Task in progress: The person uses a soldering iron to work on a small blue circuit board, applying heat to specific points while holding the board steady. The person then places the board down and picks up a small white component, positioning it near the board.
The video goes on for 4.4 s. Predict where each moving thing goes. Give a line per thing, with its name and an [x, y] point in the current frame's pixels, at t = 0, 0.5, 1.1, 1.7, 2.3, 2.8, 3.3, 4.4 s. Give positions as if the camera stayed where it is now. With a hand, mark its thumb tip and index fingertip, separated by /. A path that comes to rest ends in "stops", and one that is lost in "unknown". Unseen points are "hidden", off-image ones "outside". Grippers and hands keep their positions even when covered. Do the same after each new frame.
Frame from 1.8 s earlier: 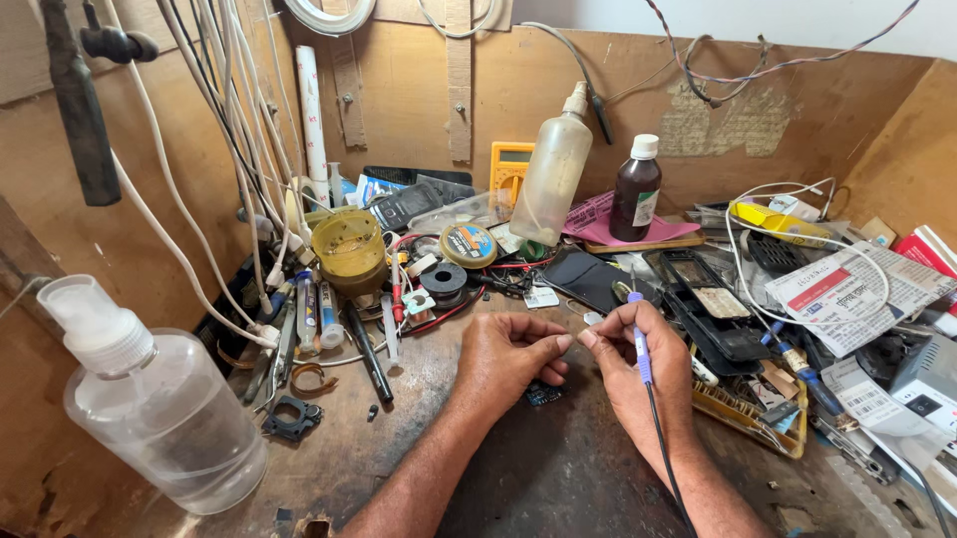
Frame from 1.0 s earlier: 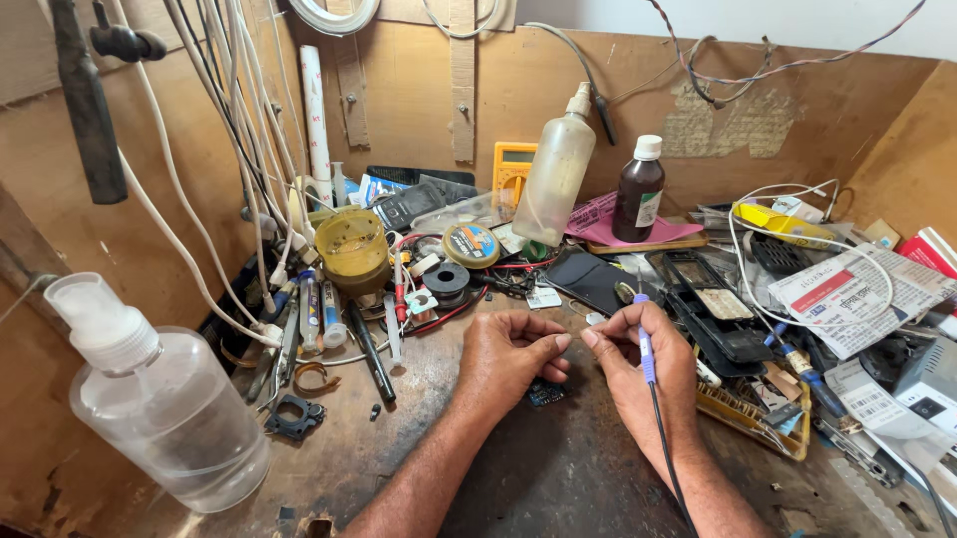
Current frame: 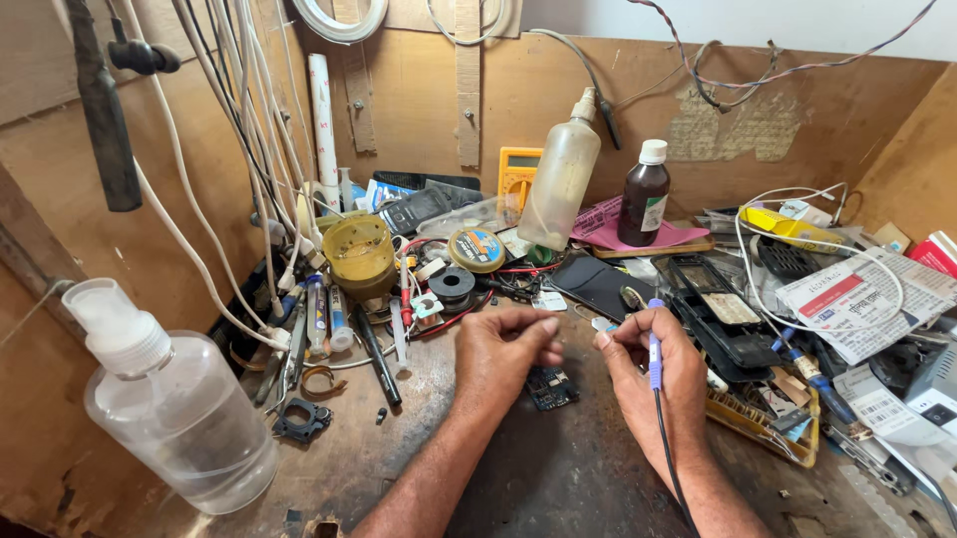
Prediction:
purple soldering iron: [655, 354] [653, 355] [653, 356] [655, 355] [655, 355] [654, 355] [662, 364] [628, 340]
tiny round electronic component: [558, 320] [513, 298] [516, 312] [519, 310] [522, 316] stops
left hand: [550, 322]/[553, 316] [504, 300]/[499, 296] [513, 314]/[510, 297] [515, 313]/[518, 291] [519, 319]/[521, 306] stops
right hand: [602, 337]/[621, 338] [599, 337]/[616, 336] [600, 337]/[616, 334] [601, 338]/[617, 335] [600, 339]/[616, 336] [601, 339]/[617, 336] [636, 308]/[609, 293] [594, 338]/[591, 328]

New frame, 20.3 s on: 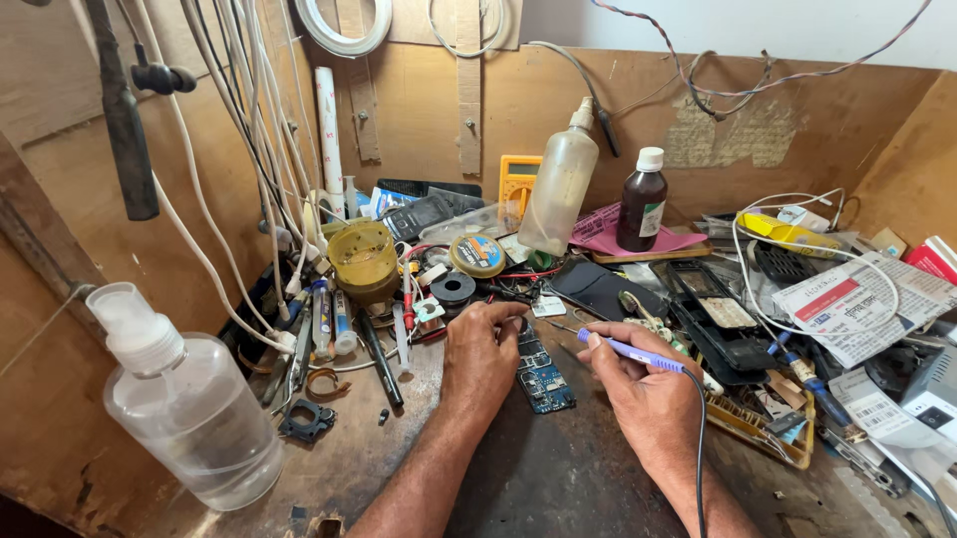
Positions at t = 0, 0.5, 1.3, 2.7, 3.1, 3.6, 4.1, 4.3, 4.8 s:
purple soldering iron: [627, 350] [626, 352] [627, 351] [576, 333] [560, 333] [573, 329] [576, 330] [577, 330] [598, 359]
left hand: [517, 320]/[524, 307] [515, 322]/[513, 312] [501, 335]/[523, 316] [522, 331]/[532, 319] [517, 327]/[526, 318] [526, 341]/[537, 323] [529, 334]/[533, 326] [528, 334]/[533, 326] [523, 333]/[523, 326]
right hand: [595, 344]/[590, 330] [592, 344]/[590, 332] [593, 343]/[589, 331] [547, 336]/[546, 306] [549, 337]/[537, 312] [558, 331]/[550, 307] [546, 331]/[554, 311] [545, 333]/[555, 313] [541, 381]/[573, 341]

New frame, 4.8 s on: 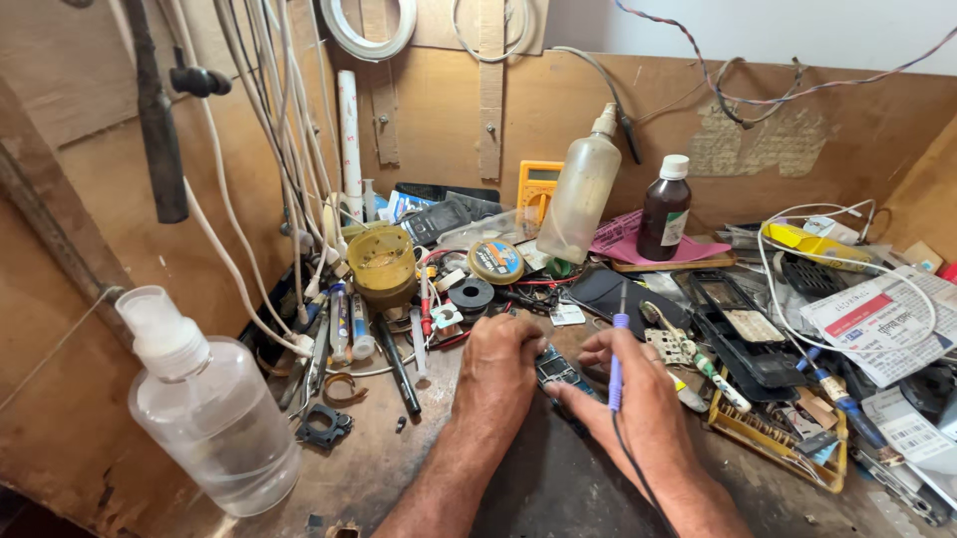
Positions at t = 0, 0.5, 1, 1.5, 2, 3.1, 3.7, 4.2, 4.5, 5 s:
purple soldering iron: [616, 369] [602, 372] [598, 374] [601, 372] [603, 373] [608, 370] [587, 347] [592, 347] [598, 346] [607, 345]
left hand: [538, 340]/[539, 334] [532, 353]/[522, 336] [535, 344]/[541, 327] [540, 333]/[540, 323] [523, 356]/[541, 324] [543, 351]/[541, 335] [542, 339]/[545, 330] stops
right hand: [557, 390]/[590, 350] [545, 401]/[576, 347] [544, 402]/[572, 346] [547, 400]/[576, 347] [549, 399]/[578, 348] [557, 388]/[585, 345] [567, 353]/[565, 327] [565, 350]/[568, 332] [563, 348]/[573, 331] [573, 348]/[586, 329]

